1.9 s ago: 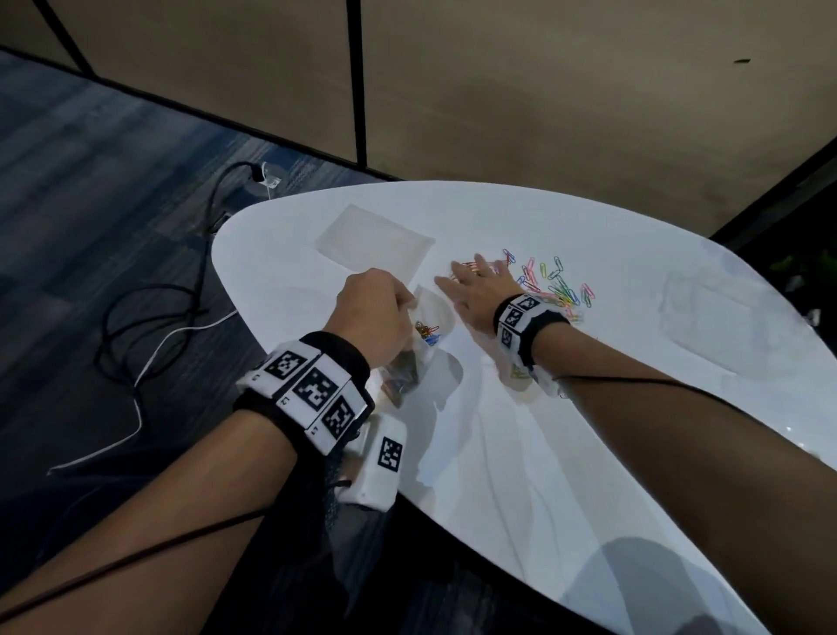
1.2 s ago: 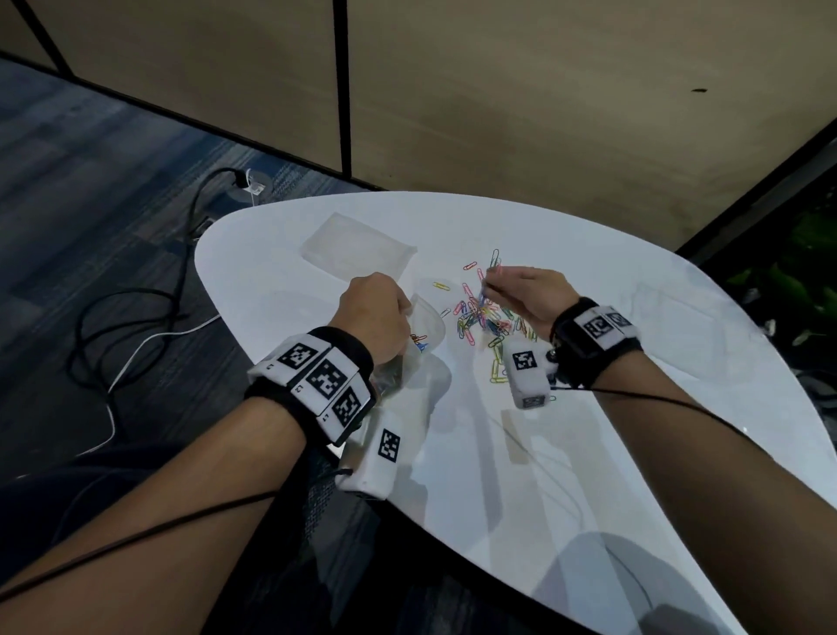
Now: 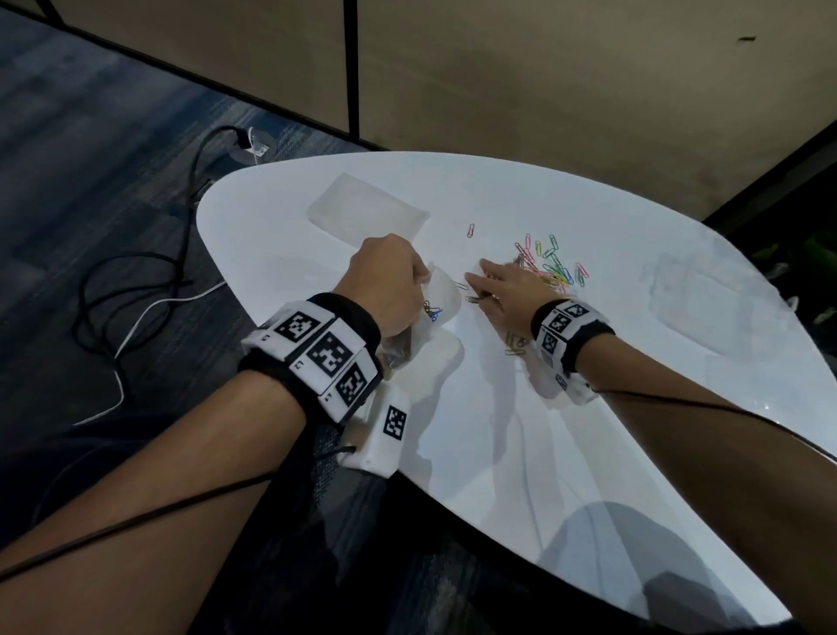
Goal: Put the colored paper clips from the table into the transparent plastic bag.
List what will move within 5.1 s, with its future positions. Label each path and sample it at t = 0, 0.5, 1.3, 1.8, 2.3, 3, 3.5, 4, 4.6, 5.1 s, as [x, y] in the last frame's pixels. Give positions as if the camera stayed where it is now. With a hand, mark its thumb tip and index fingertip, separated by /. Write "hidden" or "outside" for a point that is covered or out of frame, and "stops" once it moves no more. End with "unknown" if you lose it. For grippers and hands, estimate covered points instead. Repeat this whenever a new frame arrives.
clear plastic bag of paper clips: [426, 312] [435, 314] [424, 323] [423, 311] [434, 315] [459, 323] [469, 345] [480, 338] [438, 327] [442, 329]
colored paper clips: [545, 267] [520, 300] [555, 269] stops
left hand: [406, 276]/[426, 276] [413, 281]/[433, 282] [425, 277]/[438, 272] [399, 270]/[415, 269] [417, 285]/[431, 278] [453, 284]/[464, 288] [472, 303]/[484, 299] [466, 292]/[484, 299] [415, 278]/[429, 285] [414, 282]/[432, 284]
right hand: [484, 299]/[473, 280] [522, 273]/[524, 264] [457, 293]/[441, 289] [473, 333]/[462, 302] [542, 317]/[530, 328] [491, 297]/[491, 286] [486, 324]/[481, 323] [525, 323]/[505, 310] [528, 329]/[533, 295] [541, 314]/[547, 313]

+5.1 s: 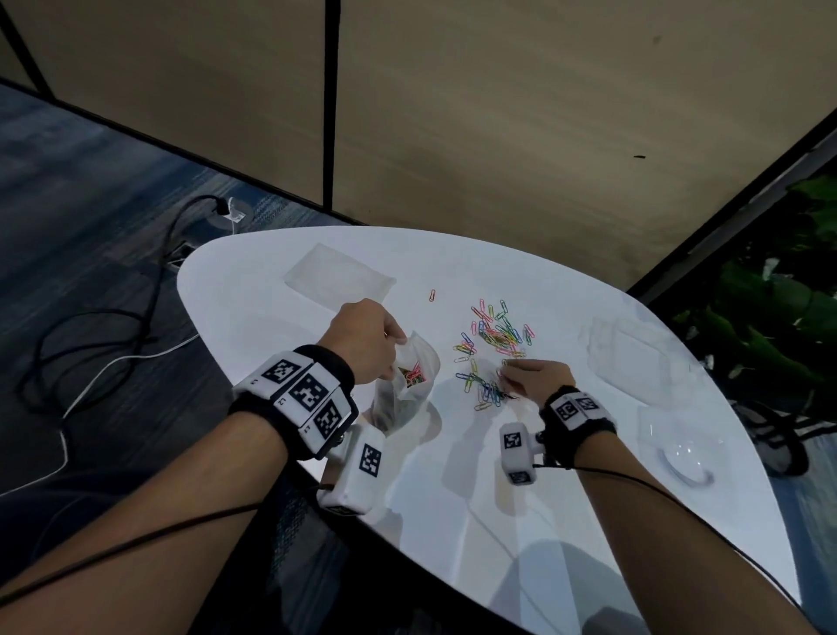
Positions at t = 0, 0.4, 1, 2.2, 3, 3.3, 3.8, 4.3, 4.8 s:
clear plastic bag of paper clips: [407, 382] [414, 385] [396, 396] [396, 381] [404, 384] [395, 394] [393, 373] [394, 378] [404, 379]
left hand: [383, 340]/[399, 342] [394, 343]/[406, 350] [390, 342]/[410, 350] [373, 336]/[390, 339] [386, 337]/[403, 341] [388, 332]/[403, 336] [371, 327]/[389, 331] [376, 330]/[392, 335] [390, 334]/[406, 341]
right hand: [494, 370]/[500, 368] [441, 344]/[434, 339] [414, 363]/[403, 364] [466, 356]/[457, 344] [422, 354]/[420, 343] [409, 356]/[392, 358] [452, 299]/[436, 287] [435, 399]/[432, 358] [487, 380]/[483, 377]

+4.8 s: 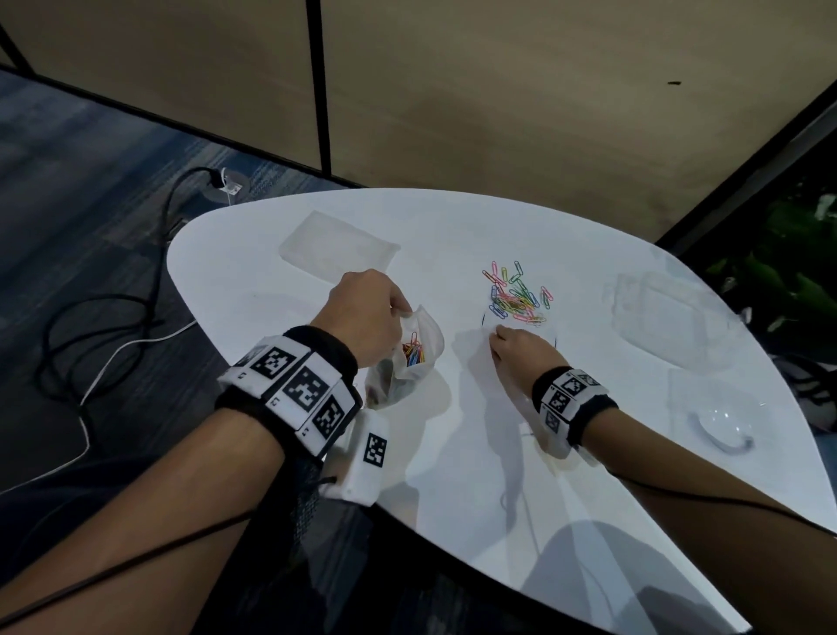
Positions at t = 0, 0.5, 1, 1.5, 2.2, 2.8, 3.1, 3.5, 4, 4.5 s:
clear plastic bag of paper clips: [408, 356] [427, 360] [459, 358] [468, 318] [477, 316] [454, 325] [456, 308] [440, 306] [462, 314] [446, 324]
colored paper clips: [515, 295] [515, 295] [515, 295] [515, 295] [525, 298] [554, 249] [554, 249] [512, 293] [534, 301] hidden
left hand: [390, 308]/[409, 314] [412, 321]/[424, 323] [458, 311]/[468, 322] [451, 273]/[462, 285] [462, 276]/[473, 286] [448, 277]/[461, 283] [435, 266]/[449, 275] [419, 263]/[433, 271] [449, 277]/[462, 285] [445, 274]/[455, 281]
right hand: [502, 349]/[497, 346] [517, 327]/[522, 323] [476, 322]/[474, 326] [543, 319]/[550, 297] [528, 308]/[529, 310] [476, 308]/[459, 306] [531, 272]/[521, 269] [482, 294]/[478, 273] [525, 303]/[521, 301] [458, 304]/[456, 295]

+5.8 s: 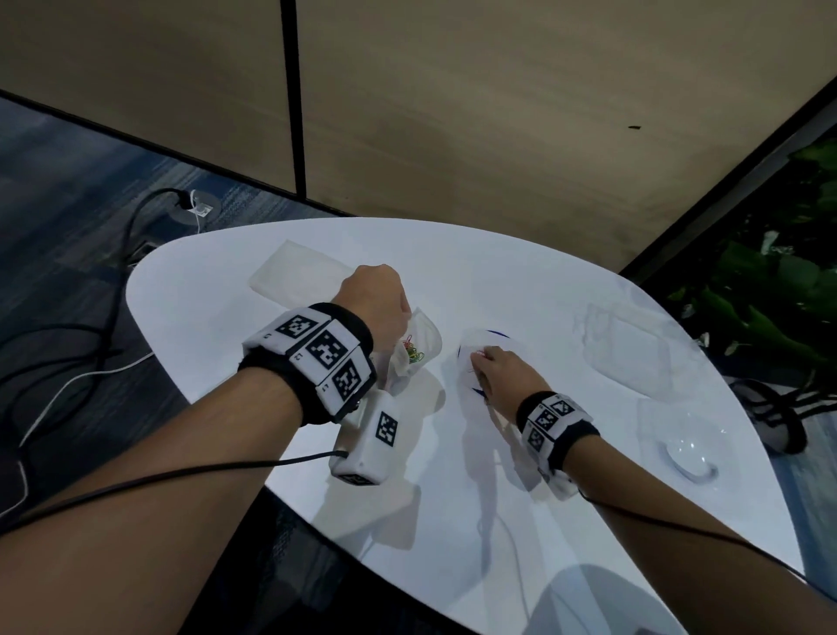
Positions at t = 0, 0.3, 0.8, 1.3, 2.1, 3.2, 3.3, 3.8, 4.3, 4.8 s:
clear plastic bag of paper clips: [409, 351] [412, 352] [424, 352] [413, 372] [426, 356] [416, 369] [413, 369] [425, 356] [423, 358] [431, 364]
colored paper clips: hidden [505, 383] [482, 339] hidden hidden hidden hidden [488, 418] hidden hidden
left hand: [396, 312]/[405, 317] [396, 315]/[410, 319] [414, 316]/[421, 322] [415, 322]/[422, 330] [411, 319]/[416, 323] [409, 319]/[413, 321] [410, 316]/[412, 318] [408, 320]/[410, 317] [416, 328]/[419, 333] [428, 330]/[430, 338]
right hand: [487, 377]/[481, 374] [501, 365]/[496, 366] [444, 325]/[442, 318] [432, 350]/[415, 352] [486, 382]/[488, 358] [433, 349]/[423, 337] [431, 348]/[418, 339] [512, 387]/[512, 378] [521, 471]/[501, 419] [519, 422]/[518, 420]

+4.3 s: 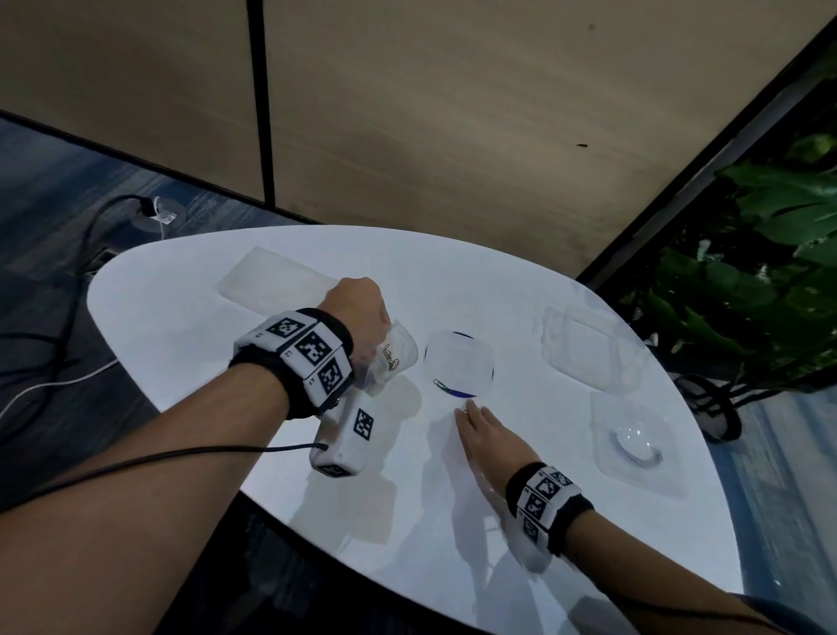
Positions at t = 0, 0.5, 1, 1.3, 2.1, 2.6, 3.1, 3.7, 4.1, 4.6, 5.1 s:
clear plastic bag of paper clips: [390, 356] [398, 361] [411, 379] [410, 367] [408, 375] [411, 375] [415, 379] [412, 381] [410, 382] [416, 386] [422, 394]
colored paper clips: hidden hidden hidden [412, 365] [405, 374] [410, 375] [413, 378] [409, 378] [408, 379] [413, 384] [418, 392]
left hand: [383, 328]/[386, 332] [394, 329]/[396, 337] [414, 336]/[421, 350] [397, 326]/[408, 339] [390, 334]/[405, 347] [398, 336]/[408, 349] [401, 341]/[413, 355] [398, 341]/[410, 356] [397, 345]/[407, 355] [403, 349]/[414, 360] [411, 355]/[421, 368]
right hand: [485, 464]/[467, 415] [482, 416]/[481, 414] [434, 360]/[425, 357] [477, 341]/[455, 335] [492, 486]/[481, 448] [503, 477]/[491, 480] [485, 458]/[478, 464] [417, 482]/[427, 470] [445, 486]/[429, 480] [464, 422]/[460, 417] [484, 454]/[478, 442]

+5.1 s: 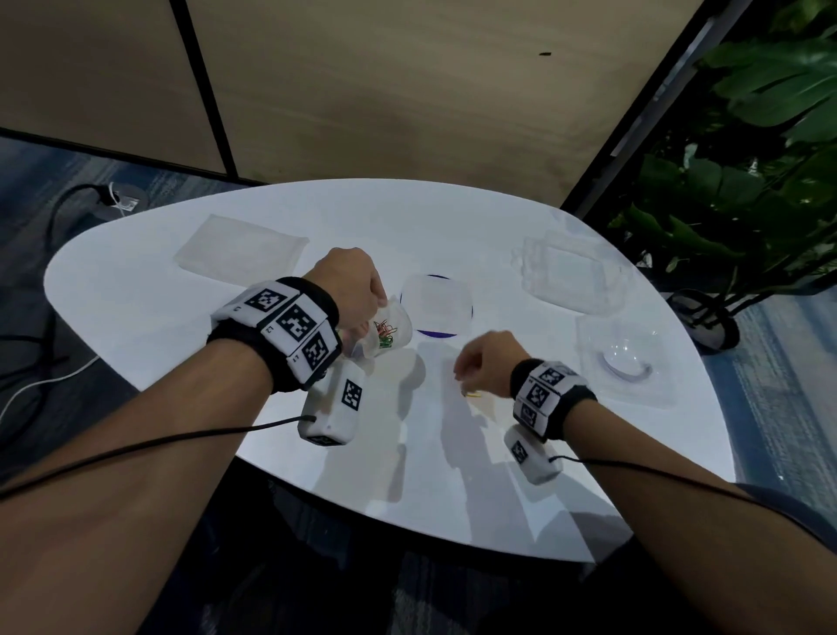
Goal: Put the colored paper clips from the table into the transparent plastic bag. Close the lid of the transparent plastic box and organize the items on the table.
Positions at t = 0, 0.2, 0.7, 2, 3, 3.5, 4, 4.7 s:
clear plastic bag of paper clips: [385, 333] [387, 340] [414, 347] [404, 322] [447, 326] stops
colored paper clips: [386, 334] [387, 341] [410, 348] [397, 335] [421, 333] [421, 333] [421, 333] hidden
flat empty plastic bag: [239, 250] [239, 250] [239, 250] [239, 250] [239, 250] [479, 251] [508, 345] [487, 357]
transparent plastic box: [572, 274] [572, 274] [572, 274] [572, 274] [526, 309] [508, 350] stops
transparent domed plastic lid: [624, 360] [624, 360] [624, 360] [624, 360] [624, 360] [601, 369] [604, 359] [535, 286]
left hand: [370, 297]/[383, 308] [375, 298]/[389, 312] [397, 304]/[411, 323] [357, 277]/[353, 284] [329, 312]/[336, 293] [438, 268]/[479, 233] [482, 338]/[513, 322] [442, 308]/[457, 288]
right hand: [465, 388]/[459, 377] [469, 401]/[461, 394] [421, 344]/[426, 340] [449, 290]/[447, 297] [511, 349]/[500, 344] [594, 334]/[590, 320] [607, 386]/[663, 368] [580, 299]/[585, 299]

